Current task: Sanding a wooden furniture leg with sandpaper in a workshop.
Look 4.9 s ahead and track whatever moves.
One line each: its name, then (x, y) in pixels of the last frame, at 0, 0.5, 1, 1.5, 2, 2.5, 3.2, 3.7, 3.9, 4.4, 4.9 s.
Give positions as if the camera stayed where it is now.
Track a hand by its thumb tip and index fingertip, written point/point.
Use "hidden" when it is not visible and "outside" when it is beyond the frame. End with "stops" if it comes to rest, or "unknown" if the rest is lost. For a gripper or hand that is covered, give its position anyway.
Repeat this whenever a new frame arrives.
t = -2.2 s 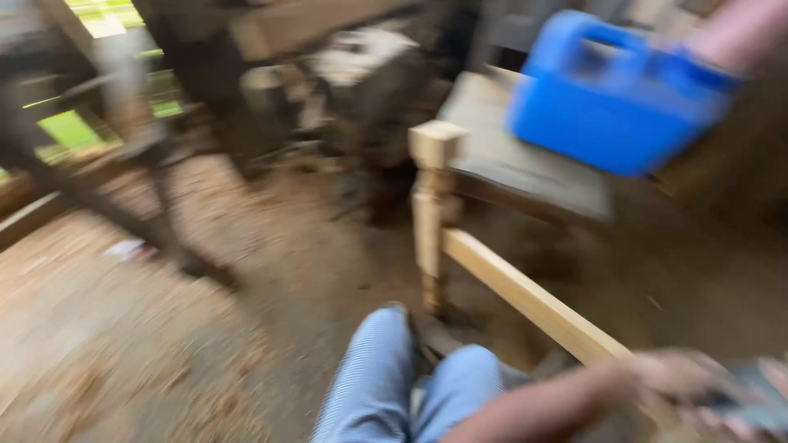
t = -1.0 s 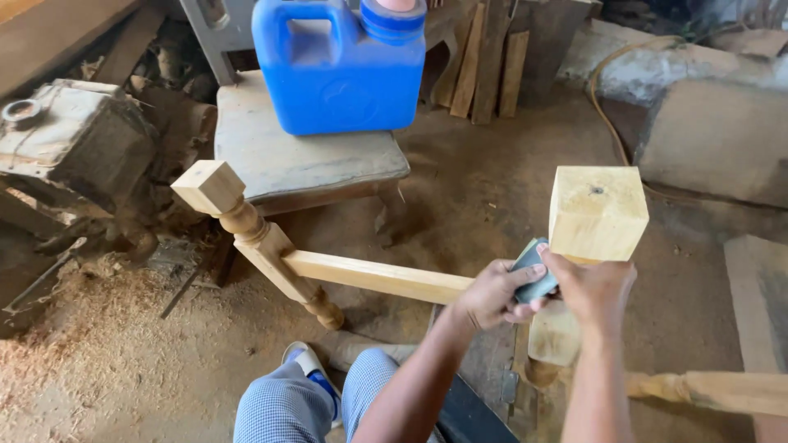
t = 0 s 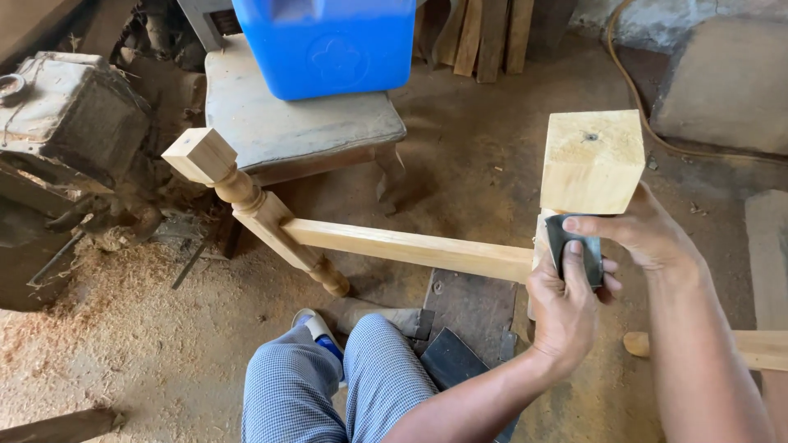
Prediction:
small folded gray sandpaper: (575, 250) (526, 230) (543, 242) (591, 247) (527, 224) (527, 226) (582, 253) (572, 240) (566, 237) (539, 234) (519, 220)
left hand: (578, 245)/(599, 252) (532, 229)/(541, 241) (547, 232)/(567, 243) (594, 242)/(616, 249) (535, 228)/(544, 241) (535, 226)/(543, 238) (585, 252)/(602, 257) (575, 238)/(591, 248) (569, 234)/(584, 245) (547, 235)/(559, 242) (528, 222)/(533, 235)
right hand: (578, 231)/(576, 178) (549, 211)/(569, 185) (553, 214)/(575, 172) (592, 230)/(581, 189) (556, 208)/(576, 175) (549, 203)/(583, 166) (588, 236)/(563, 173) (580, 223)/(572, 184) (575, 211)/(570, 170) (554, 214)/(573, 175) (540, 201)/(584, 177)

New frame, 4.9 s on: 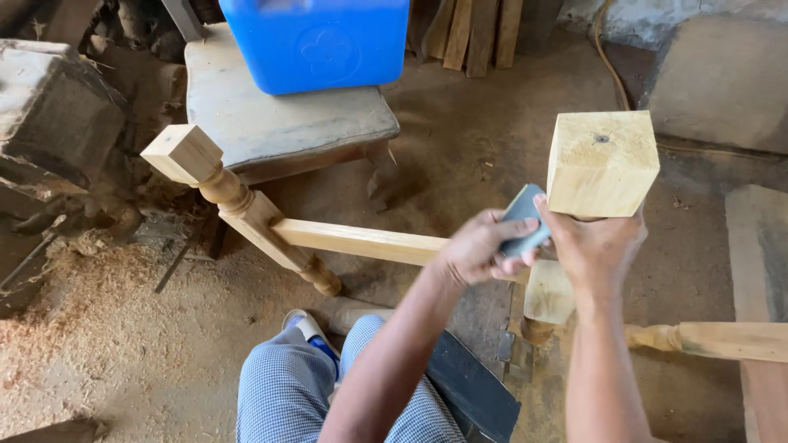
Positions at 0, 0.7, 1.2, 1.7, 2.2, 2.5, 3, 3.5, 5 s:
small folded gray sandpaper: (523, 223) (609, 248) (603, 250) (585, 250) (548, 245) (563, 248) (533, 224) (545, 246) (530, 216)
left hand: (533, 225)/(538, 238) (609, 245)/(623, 250) (602, 244)/(621, 263) (584, 243)/(604, 253) (551, 246)/(564, 254) (567, 244)/(587, 255) (541, 227)/(551, 238) (551, 243)/(568, 248) (538, 224)/(544, 240)
right hand: (544, 204)/(587, 180) (610, 225)/(610, 189) (587, 237)/(590, 205) (573, 223)/(587, 193) (594, 247)/(594, 181) (580, 231)/(578, 199) (565, 211)/(585, 189) (566, 220)/(591, 181) (572, 208)/(615, 171)

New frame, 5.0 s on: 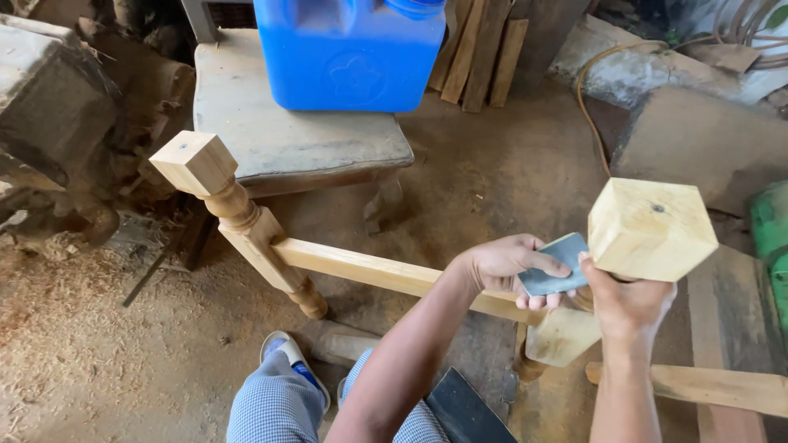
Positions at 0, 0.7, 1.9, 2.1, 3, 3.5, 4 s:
small folded gray sandpaper: (555, 266) (492, 272) (597, 314) (591, 305) (586, 310) (563, 272) (602, 304)
left hand: (563, 275)/(567, 290) (494, 279)/(498, 293) (581, 316)/(571, 307) (579, 315)/(567, 301) (569, 317)/(561, 311) (549, 272)/(551, 265) (584, 299)/(570, 305)
right hand: (591, 260)/(633, 229) (609, 294)/(639, 258) (593, 329)/(601, 272) (578, 316)/(593, 264) (619, 255)/(565, 302) (563, 279)/(612, 262) (624, 273)/(579, 277)

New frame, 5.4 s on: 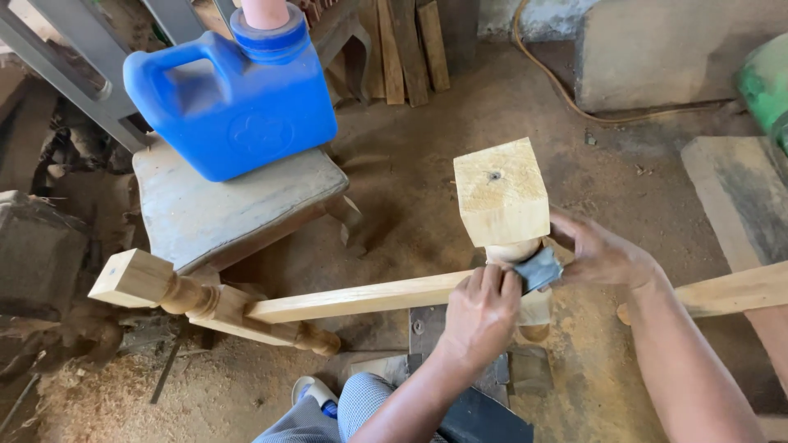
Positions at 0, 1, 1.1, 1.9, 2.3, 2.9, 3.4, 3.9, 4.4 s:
small folded gray sandpaper: (537, 269) (480, 258) (493, 259) (518, 272) (492, 275) (510, 231) (491, 252) (339, 247) (158, 257)
left hand: (504, 287)/(506, 285) (468, 233)/(467, 238) (473, 241)/(477, 243) (478, 261)/(482, 260) (466, 265)/(478, 249) (465, 224)/(465, 201) (472, 230)/(483, 209) (311, 248)/(328, 231) (125, 277)/(146, 258)
right hand: (544, 296)/(519, 214) (476, 257)/(524, 227) (489, 267)/(526, 241) (534, 277)/(533, 237) (501, 275)/(550, 224) (501, 233)/(575, 219) (483, 259)/(549, 211) (675, 263)/(697, 262) (354, 322)/(353, 288)

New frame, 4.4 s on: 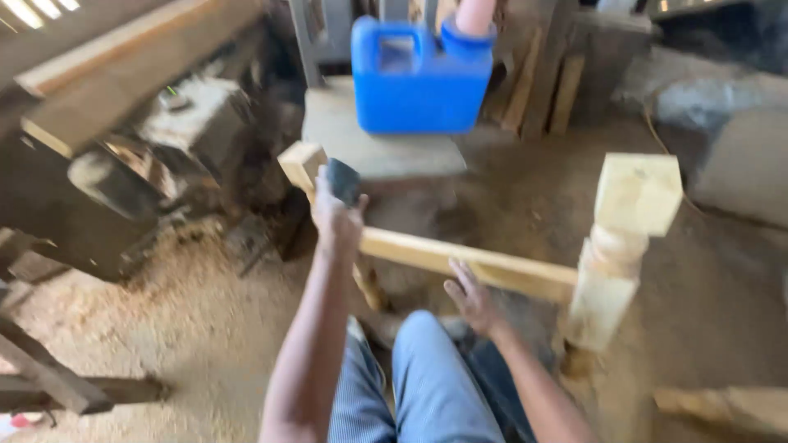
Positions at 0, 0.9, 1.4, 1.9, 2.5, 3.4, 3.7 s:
small folded gray sandpaper: (342, 182) (314, 303) (340, 303) (397, 300) (504, 280) (608, 271) (614, 281)
left hand: (321, 186)/(333, 180) (286, 305)/(298, 291) (318, 302)/(330, 289) (375, 290)/(390, 280) (501, 270)/(504, 268) (600, 284)/(618, 248) (600, 303)/(614, 255)
right hand: (449, 296)/(453, 273) (574, 350)/(560, 325) (715, 355)/(680, 320) outside (673, 316)/(683, 299) (656, 271)/(643, 262) (655, 268)/(639, 259)

